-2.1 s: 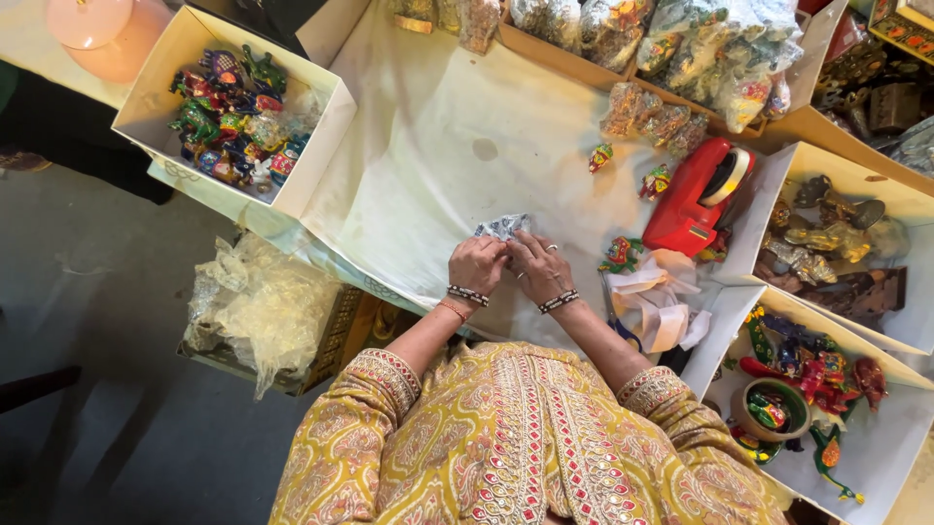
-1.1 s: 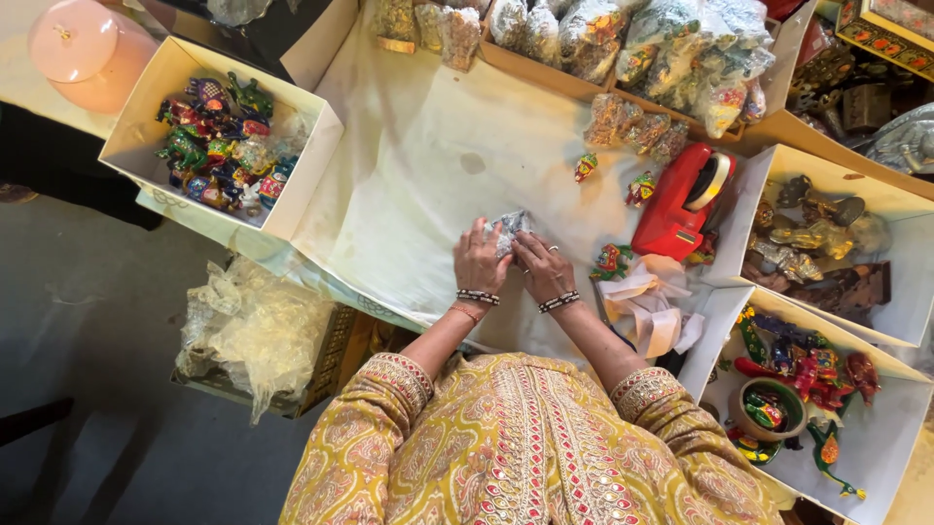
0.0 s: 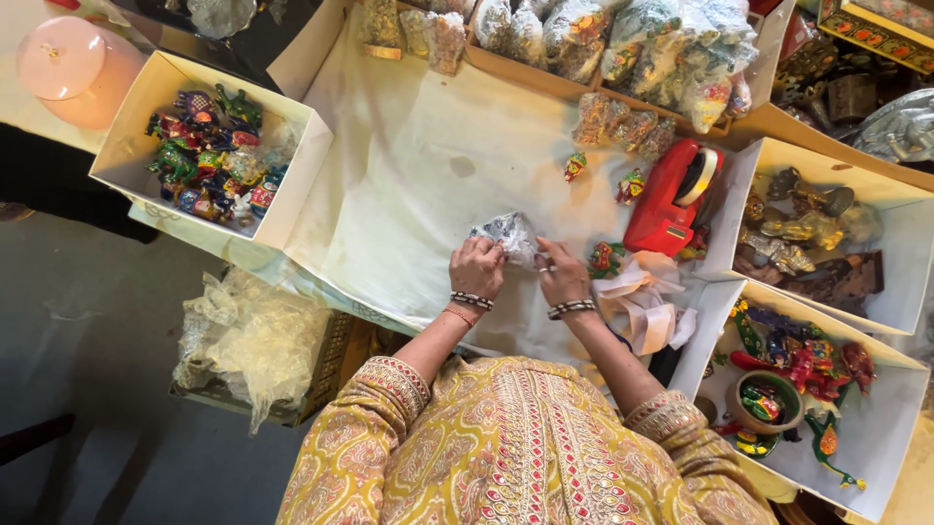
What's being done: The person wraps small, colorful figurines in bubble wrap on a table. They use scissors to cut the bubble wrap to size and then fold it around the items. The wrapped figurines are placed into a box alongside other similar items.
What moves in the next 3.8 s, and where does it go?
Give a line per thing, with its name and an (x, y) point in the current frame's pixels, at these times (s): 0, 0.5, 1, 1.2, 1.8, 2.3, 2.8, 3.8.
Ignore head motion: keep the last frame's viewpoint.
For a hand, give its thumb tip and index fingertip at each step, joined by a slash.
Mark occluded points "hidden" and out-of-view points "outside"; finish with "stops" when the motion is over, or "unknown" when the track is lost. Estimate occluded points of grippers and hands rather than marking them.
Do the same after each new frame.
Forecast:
right hand: (538, 257)/(538, 238) (515, 260)/(508, 247) (593, 244)/(593, 236) (688, 226)/(687, 221) (681, 213)/(679, 218) (686, 234)/(682, 240) (671, 245)/(668, 253) (598, 253)/(593, 251)

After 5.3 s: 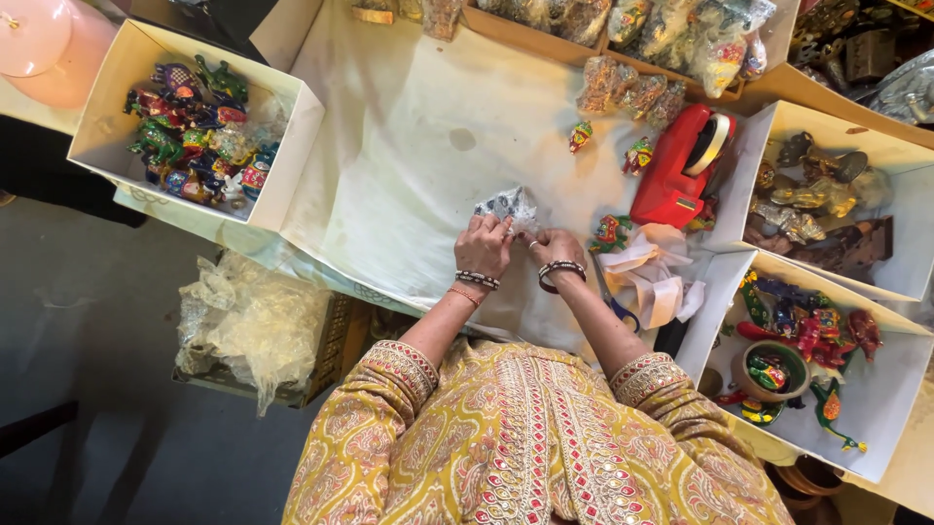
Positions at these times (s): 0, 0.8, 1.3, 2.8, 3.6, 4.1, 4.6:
bubble-wrapped figurine: (508, 211) (515, 213) (517, 219) (489, 233) (463, 188) (489, 231) (501, 230)
left hand: (511, 237)/(510, 219) (513, 247)/(506, 215) (517, 259)/(507, 222) (463, 232)/(474, 241) (438, 190)/(447, 196) (471, 216)/(478, 224) (484, 206)/(491, 198)
right hand: (520, 237)/(538, 251) (547, 253)/(550, 265) (543, 251)/(549, 245) (560, 247)/(557, 247) (563, 247)/(567, 247) (497, 230)/(497, 226) (512, 238)/(512, 235)

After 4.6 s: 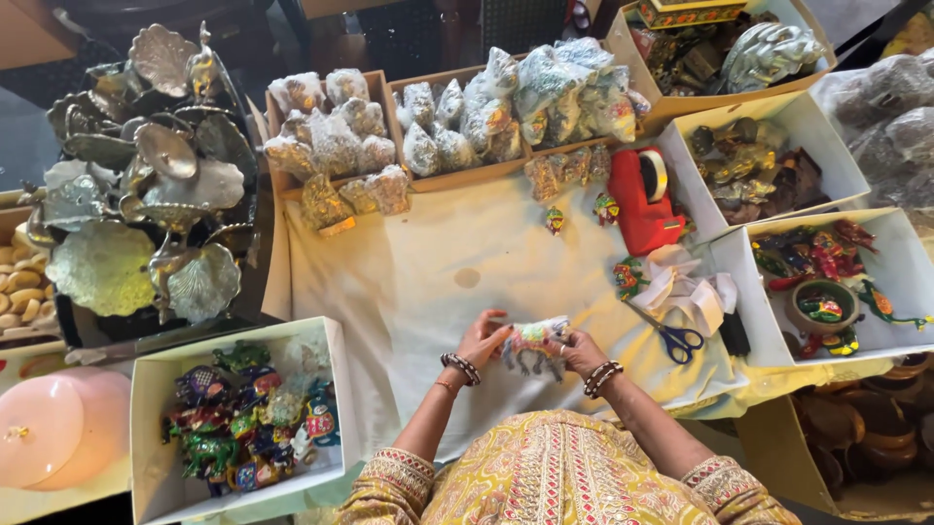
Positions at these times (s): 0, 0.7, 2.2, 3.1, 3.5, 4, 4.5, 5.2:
bubble-wrapped figurine: (534, 341) (625, 107) (572, 64) stops
brown packing tape roll: (822, 306) (822, 306) (822, 306) (822, 306) (820, 287) (801, 303) (827, 269) (652, 301)
left hand: (510, 331)/(511, 320) (478, 293)/(474, 283) (475, 289)/(473, 284) (474, 298)/(471, 295) (480, 313)/(476, 300) (483, 321)/(476, 304) (484, 322)/(476, 305) (542, 317)/(529, 302)
right hand: (547, 342)/(544, 338) (639, 103)/(638, 111) (624, 274)/(632, 252) (628, 302)/(639, 269) (797, 275)/(805, 271) (829, 293)/(845, 288) (865, 268)/(875, 255) (673, 291)/(669, 280)

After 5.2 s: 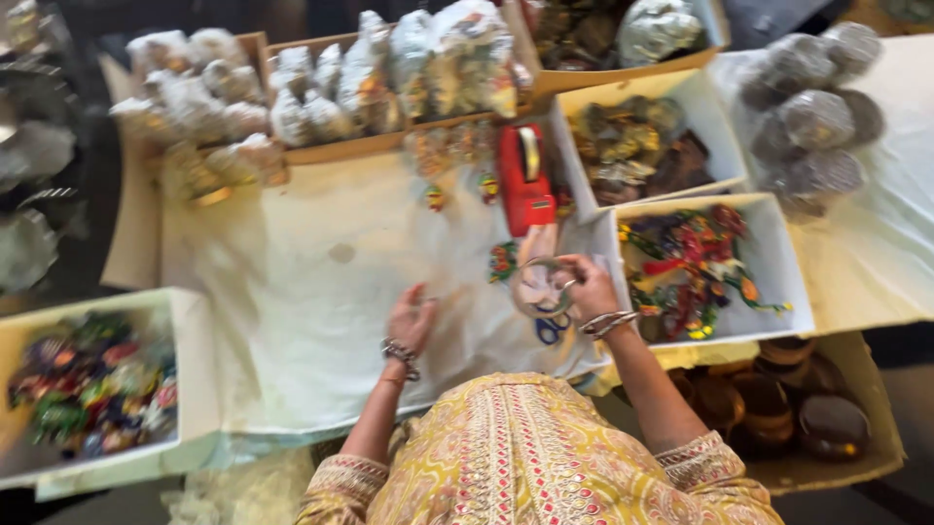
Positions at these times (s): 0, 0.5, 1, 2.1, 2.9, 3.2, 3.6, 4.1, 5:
brown packing tape roll: (543, 283) (376, 299) (168, 253) stops
left hand: (432, 301)/(421, 285) (367, 308)/(361, 308) (183, 248)/(187, 273) (363, 313)/(342, 286) stops
right hand: (559, 275)/(557, 262) (452, 325)/(457, 299) (462, 333)/(463, 305) (618, 250)/(619, 247) (629, 295)/(635, 284) (705, 273)/(712, 283) (666, 244)/(682, 225) (690, 240)/(703, 226) (661, 274)/(684, 253)

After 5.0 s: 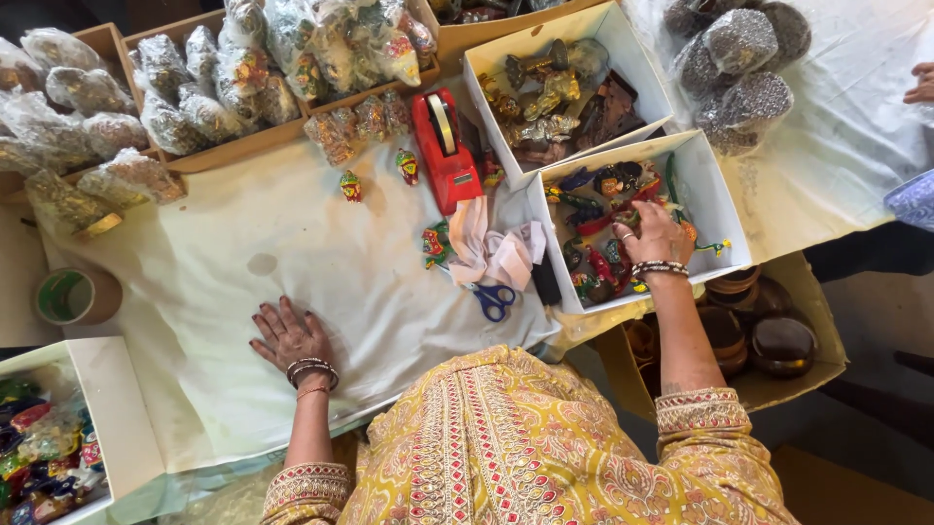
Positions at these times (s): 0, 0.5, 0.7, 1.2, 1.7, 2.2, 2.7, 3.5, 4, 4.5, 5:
pale pink cloth: (492, 246) (492, 246) (492, 246) (492, 246) (478, 245) (472, 243) (395, 291) (380, 323) (402, 300) (496, 223) (476, 231)
left hand: (308, 316)/(281, 297) (305, 318)/(280, 300) (308, 322)/(279, 303) (313, 336)/(284, 318) (310, 337)/(281, 319) (330, 337)/(295, 316) (406, 319)/(412, 309) (384, 319)/(380, 303) (381, 330)/(377, 311) (351, 338)/(353, 328) (353, 363)/(325, 335)
right hand: (616, 227)/(637, 202) (589, 292)/(578, 268) (578, 286)/(576, 267) (582, 250)/(586, 221) (450, 286)/(436, 236) (470, 240)/(468, 232) (409, 302)/(385, 287) (382, 335)/(370, 311) (417, 296)/(403, 285) (468, 249)/(483, 214) (489, 227)/(498, 209)

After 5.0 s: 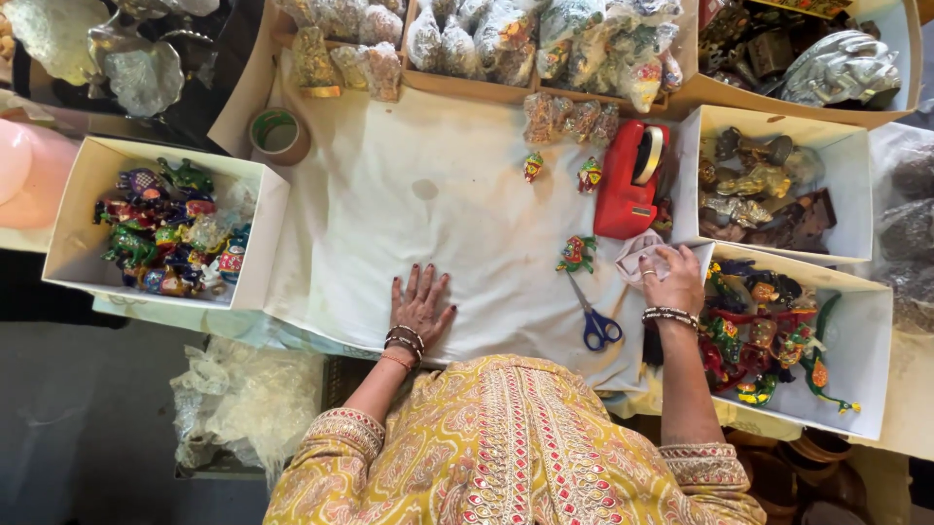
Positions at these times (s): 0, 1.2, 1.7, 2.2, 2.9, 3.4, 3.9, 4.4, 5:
pale pink cloth: (642, 258) (655, 294) stops
clear bubble wrap sheet: hidden hidden hidden (304, 356) (303, 387) (312, 384) (416, 296) (446, 301) (436, 303)
left hand: (453, 309)/(445, 273) (447, 309)/(442, 283) (307, 374)/(315, 380) (314, 371)/(265, 370) (263, 392)/(266, 397) (285, 378)/(288, 383) (262, 376)/(218, 379) (328, 390)/(307, 391) (385, 334)/(367, 297)
right hand: (644, 261)/(660, 249) (586, 271)/(597, 248) (531, 297)/(534, 277) (508, 320)/(511, 296) (450, 324)/(447, 307) (335, 376)/(327, 364) (465, 286)/(464, 286) (500, 303)/(497, 303) (495, 297)/(491, 292)

